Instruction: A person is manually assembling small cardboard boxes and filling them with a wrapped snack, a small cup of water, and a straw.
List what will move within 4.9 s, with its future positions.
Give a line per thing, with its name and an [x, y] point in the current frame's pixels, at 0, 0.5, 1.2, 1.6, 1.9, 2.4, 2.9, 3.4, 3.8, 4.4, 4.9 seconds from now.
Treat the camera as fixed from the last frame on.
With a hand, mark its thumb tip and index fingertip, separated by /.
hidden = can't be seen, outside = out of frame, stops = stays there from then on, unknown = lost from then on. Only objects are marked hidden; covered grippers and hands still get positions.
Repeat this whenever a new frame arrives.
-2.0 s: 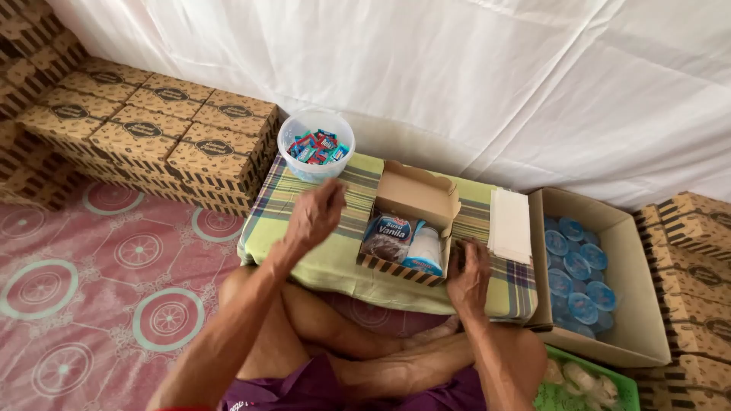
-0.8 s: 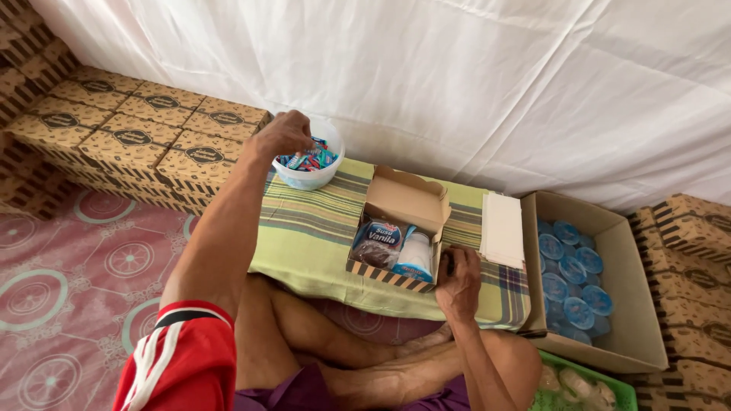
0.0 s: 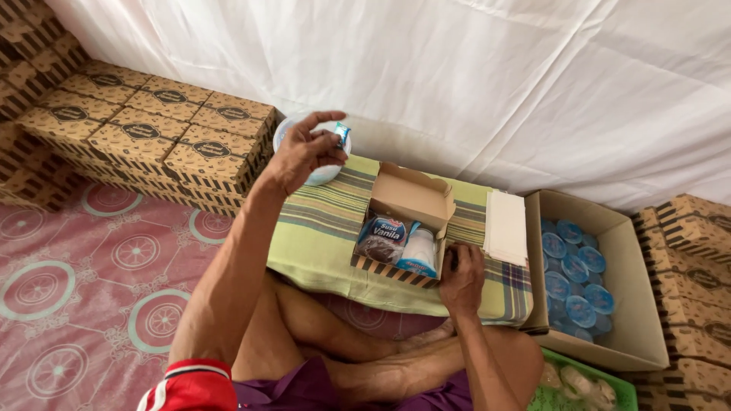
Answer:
small teal wrapped candy: [342, 135] [366, 174] [383, 194] [396, 213] [392, 211] [393, 229] [405, 238] [399, 242] stops
left hand: [338, 137]/[340, 114] [367, 165]/[366, 160] [378, 187]/[373, 183] [386, 208]/[390, 202] [384, 210]/[385, 204] [390, 223]/[394, 220] [400, 228]/[401, 233] [395, 228]/[394, 234] [396, 212]/[392, 214] [382, 184]/[366, 179] [372, 189]/[374, 180]
right hand: [448, 253]/[448, 251] [448, 251]/[447, 250] [451, 249]/[447, 248] [452, 249]/[449, 247] [451, 249]/[450, 247] [450, 250]/[447, 247] [451, 249]/[448, 246] [450, 250]/[446, 249] [449, 248]/[446, 245] [447, 211]/[454, 211] [450, 214]/[460, 201]

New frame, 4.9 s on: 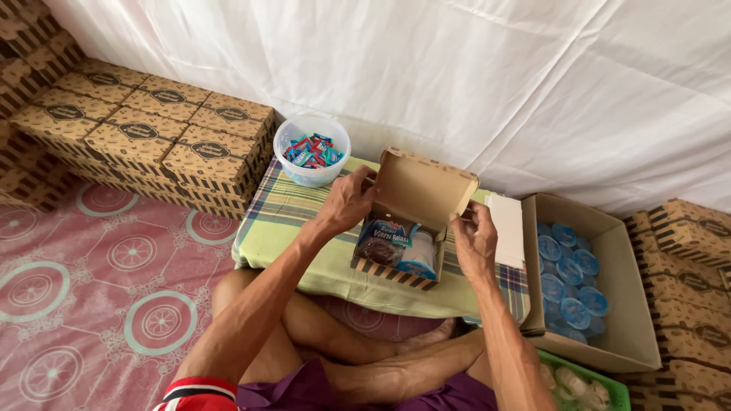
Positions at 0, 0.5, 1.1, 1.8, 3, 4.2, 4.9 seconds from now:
left hand: [374, 189]/[376, 179] [367, 218]/[382, 186] [355, 247]/[377, 228] [350, 271]/[364, 234] [397, 270]/[402, 247] [359, 268]/[351, 238] [352, 258]/[352, 242]
right hand: [452, 215]/[462, 202] [449, 245]/[451, 222] [446, 278]/[442, 251] [423, 289]/[438, 260] [410, 276]/[408, 252] [412, 280]/[424, 258] [421, 244]/[439, 217]

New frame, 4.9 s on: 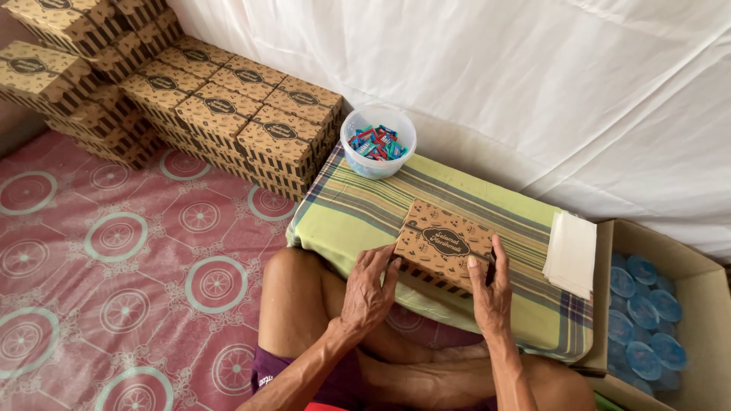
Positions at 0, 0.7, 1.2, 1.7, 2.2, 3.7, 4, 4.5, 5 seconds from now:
patterned brown cardboard snack box: [444, 245] [443, 247] [445, 247] [444, 250] [450, 247] [332, 208] [266, 160] [175, 87] [153, 45]
left hand: [398, 260]/[400, 243] [413, 289]/[390, 245] [411, 291]/[391, 245] [405, 269]/[386, 237] [428, 271]/[426, 243] [352, 257]/[313, 234] [286, 210]/[256, 193] [187, 118]/[190, 122] [166, 65]/[146, 86]
right hand: [472, 257]/[496, 232] [471, 255]/[494, 228] [481, 256]/[496, 233] [475, 257]/[495, 232] [474, 252]/[492, 239] [391, 227]/[400, 217] [371, 237]/[379, 216] [365, 248]/[374, 222] [373, 254]/[381, 229]

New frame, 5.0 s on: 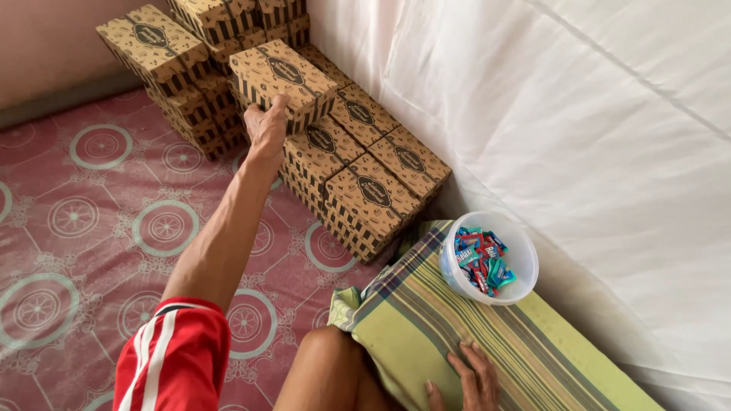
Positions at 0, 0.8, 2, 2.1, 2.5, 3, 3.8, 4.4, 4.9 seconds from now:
patterned brown cardboard snack box: [283, 81] [304, 59] stops
left hand: [285, 97]/[254, 105] [303, 67]/[299, 88] [307, 93]/[303, 57] [307, 90]/[304, 56] [307, 91]/[303, 57] [307, 95]/[302, 52] [420, 302]/[405, 258] stops
right hand: [428, 383]/[449, 358] [440, 387]/[442, 375] [443, 387]/[443, 376] [441, 384]/[443, 371] [420, 387]/[440, 366] [419, 382]/[440, 361] [430, 381]/[446, 355] [429, 378]/[452, 343] outside/[491, 381]

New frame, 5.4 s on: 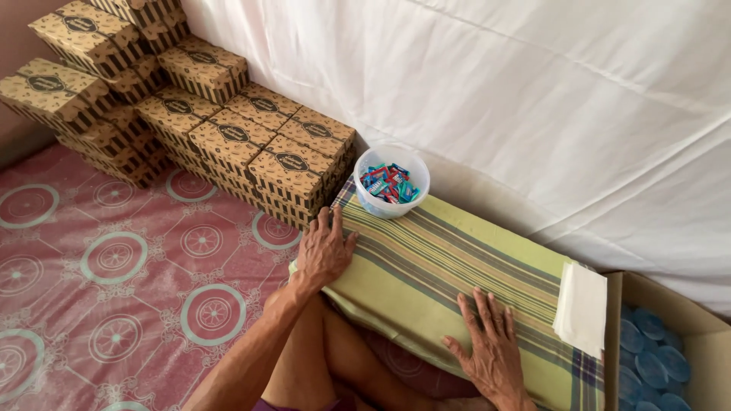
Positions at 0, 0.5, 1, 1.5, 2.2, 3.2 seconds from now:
right hand: [444, 341]/[462, 297] [477, 371]/[502, 326] [513, 409]/[549, 368] outside/[560, 374] outside/[567, 379] outside/[567, 379]

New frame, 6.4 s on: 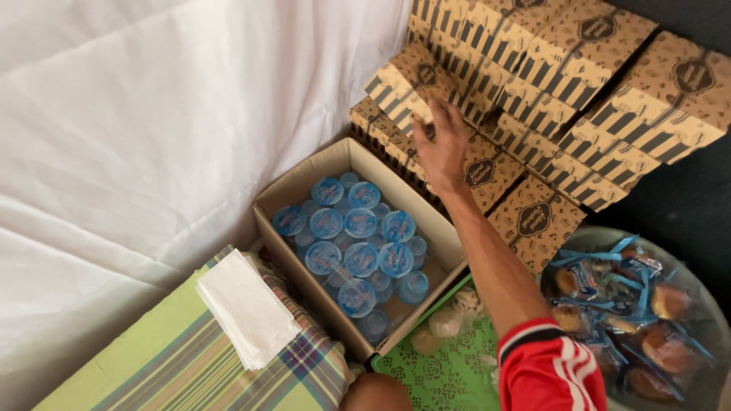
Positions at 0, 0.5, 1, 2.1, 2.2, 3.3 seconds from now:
patterned brown cardboard snack box: [413, 87] [369, 205] outside outside outside outside
right hand: [417, 120]/[428, 96] [411, 223]/[420, 202] outside outside outside outside/[193, 391]

